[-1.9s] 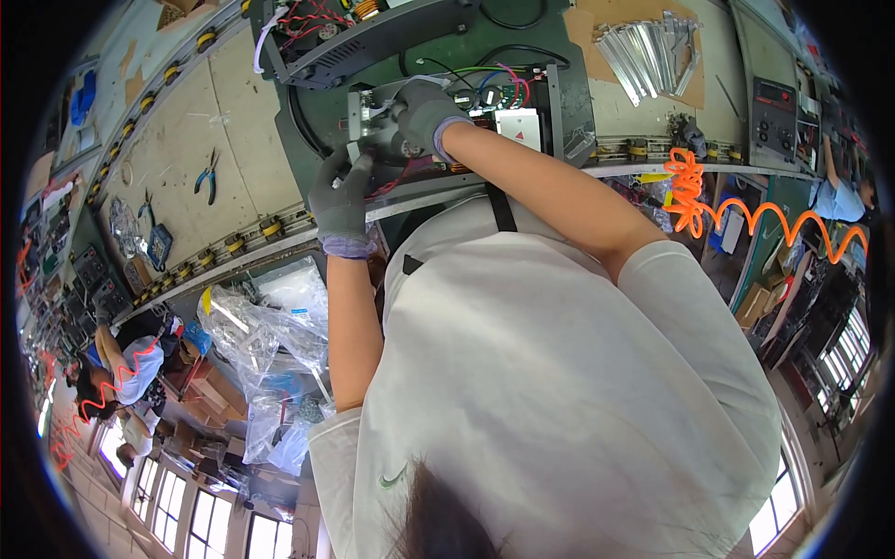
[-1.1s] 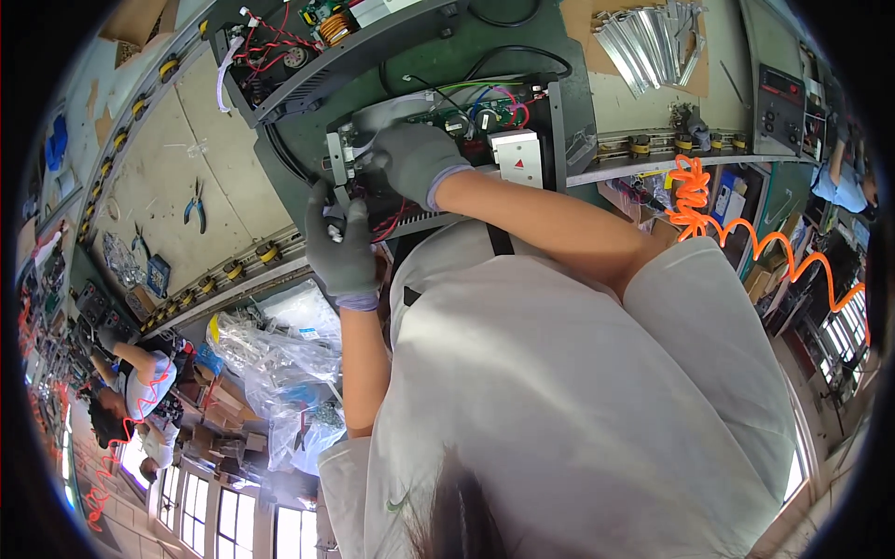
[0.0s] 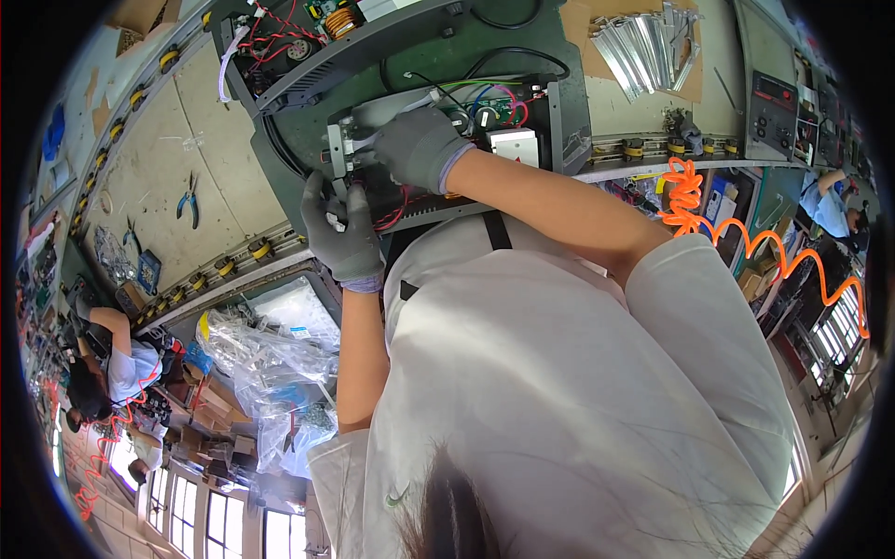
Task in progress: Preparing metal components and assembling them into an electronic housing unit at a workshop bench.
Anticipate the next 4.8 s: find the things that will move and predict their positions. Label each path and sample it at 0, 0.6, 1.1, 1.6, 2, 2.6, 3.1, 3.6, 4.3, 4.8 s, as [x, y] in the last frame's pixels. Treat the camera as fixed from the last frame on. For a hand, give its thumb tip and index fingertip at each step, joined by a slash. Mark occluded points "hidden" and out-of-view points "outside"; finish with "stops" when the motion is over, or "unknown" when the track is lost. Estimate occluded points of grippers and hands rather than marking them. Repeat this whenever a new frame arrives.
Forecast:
white ribbon cable: [361, 143] [364, 143] [360, 145] [361, 152] [379, 195] [379, 195] [379, 195] [379, 195] [387, 203] [419, 276]
red and black wires with white connector: [390, 217] [389, 218] [389, 218] [375, 218] [364, 190] [375, 199] [382, 205] [379, 204] [385, 204] hidden
left hand: [358, 190]/[316, 174] [357, 189]/[319, 171] [356, 190]/[322, 169] [332, 195]/[325, 171] [306, 216]/[312, 177] [348, 192]/[346, 190] [343, 187]/[319, 170] [340, 185]/[324, 166] [347, 204]/[317, 179] [374, 163]/[362, 147]
right hand: [402, 163]/[399, 156] [398, 164]/[399, 157] [391, 155]/[391, 153] [381, 161]/[388, 156] [374, 209]/[364, 196] [378, 192]/[368, 180] [382, 147]/[376, 138] [371, 156]/[372, 145] [395, 122]/[389, 106] [372, 157]/[349, 141]

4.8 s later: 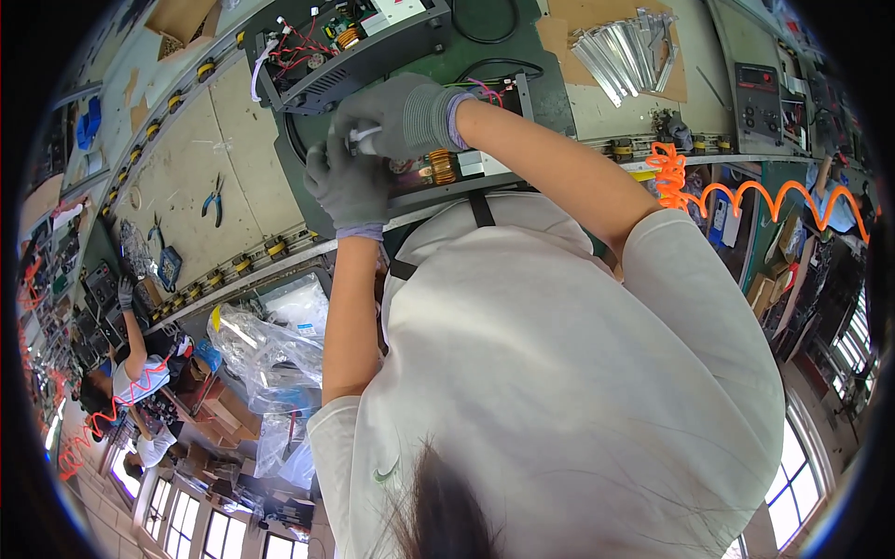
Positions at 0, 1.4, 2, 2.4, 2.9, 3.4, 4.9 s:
white ribbon cable: [364, 134] [375, 118] [349, 99] [349, 108] [330, 100] [327, 106] [343, 148]
left hand: [376, 155]/[366, 141] [331, 159]/[323, 149] [354, 149]/[345, 148] [342, 149]/[327, 144] [338, 151]/[327, 140] [339, 151]/[327, 139] [352, 158]/[348, 159]
right hand: [370, 139]/[353, 130] [381, 123]/[384, 121] [368, 147]/[369, 139] [377, 135]/[377, 131] [373, 136]/[376, 133] [364, 122]/[369, 121] [382, 144]/[371, 133]

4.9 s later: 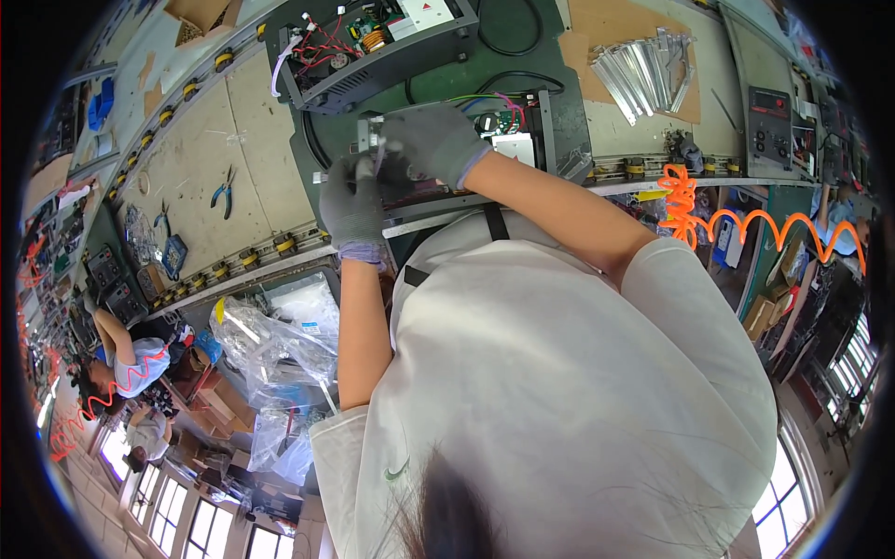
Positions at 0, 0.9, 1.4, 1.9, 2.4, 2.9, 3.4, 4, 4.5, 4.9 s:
white ribbon cable: [376, 159] [370, 162] [372, 163] [363, 163] [352, 161] [362, 175] [345, 157] [353, 152] [355, 147] [395, 143]
red and black wires with white connector: [412, 189] [412, 189] [412, 189] [412, 189] [384, 201] [386, 186] [400, 181] [414, 176] [418, 181] hidden
left hand: [370, 162]/[366, 162] [357, 162]/[353, 152] [360, 161]/[358, 155] [341, 167]/[339, 153] [317, 165]/[323, 149] [365, 182]/[347, 166] [324, 168]/[306, 155] [330, 165]/[324, 150] [338, 158]/[333, 144] [423, 171]/[437, 155]
right hand: [401, 150]/[392, 138] [394, 129]/[393, 120] [381, 111]/[361, 107] [374, 125]/[357, 118] [396, 204]/[391, 196] [387, 193]/[383, 181] [398, 159]/[392, 155] [384, 158]/[387, 158] [393, 167]/[395, 166] [394, 139]/[400, 144]

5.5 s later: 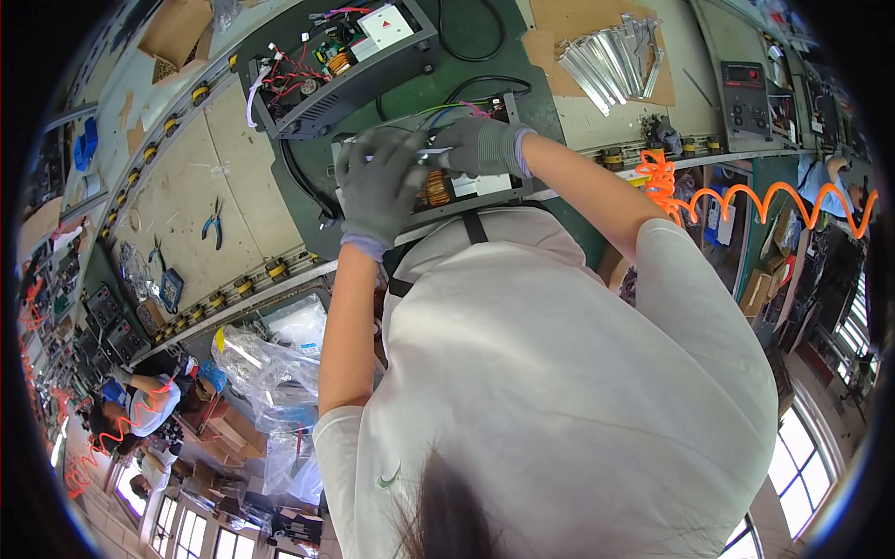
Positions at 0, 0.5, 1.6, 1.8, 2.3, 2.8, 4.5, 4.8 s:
left hand: [411, 165]/[411, 138] [420, 164]/[417, 150] [390, 177]/[377, 165] [390, 177]/[376, 165] [393, 176]/[377, 170] [393, 178]/[380, 167] [392, 181]/[381, 175] [382, 182]/[370, 181]
right hand: [439, 162]/[438, 163] [430, 153]/[431, 154] [472, 136]/[471, 122] stops

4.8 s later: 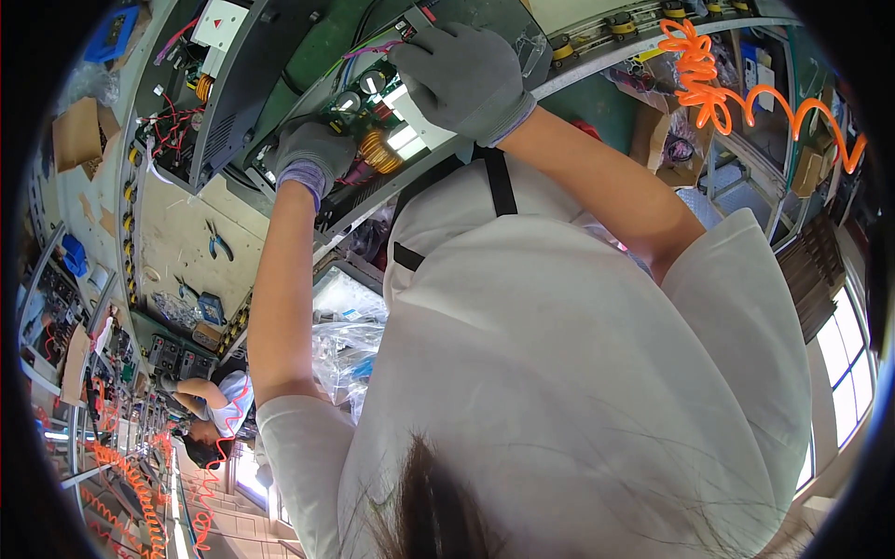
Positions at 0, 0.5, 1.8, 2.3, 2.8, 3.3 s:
open black electronics housing: [372, 123] [373, 124] [396, 143] [394, 155] [400, 160] [401, 163]
left hand: [343, 144]/[333, 145] [351, 141]/[333, 136] [350, 79]/[349, 83] [394, 112]/[369, 74] [412, 102]/[396, 78] [422, 105]/[415, 91]
right hand: [417, 75]/[399, 57] [420, 75]/[400, 55] [426, 13]/[419, 4] [483, 99]/[464, 81] [442, 96]/[439, 81] [442, 99]/[443, 87]

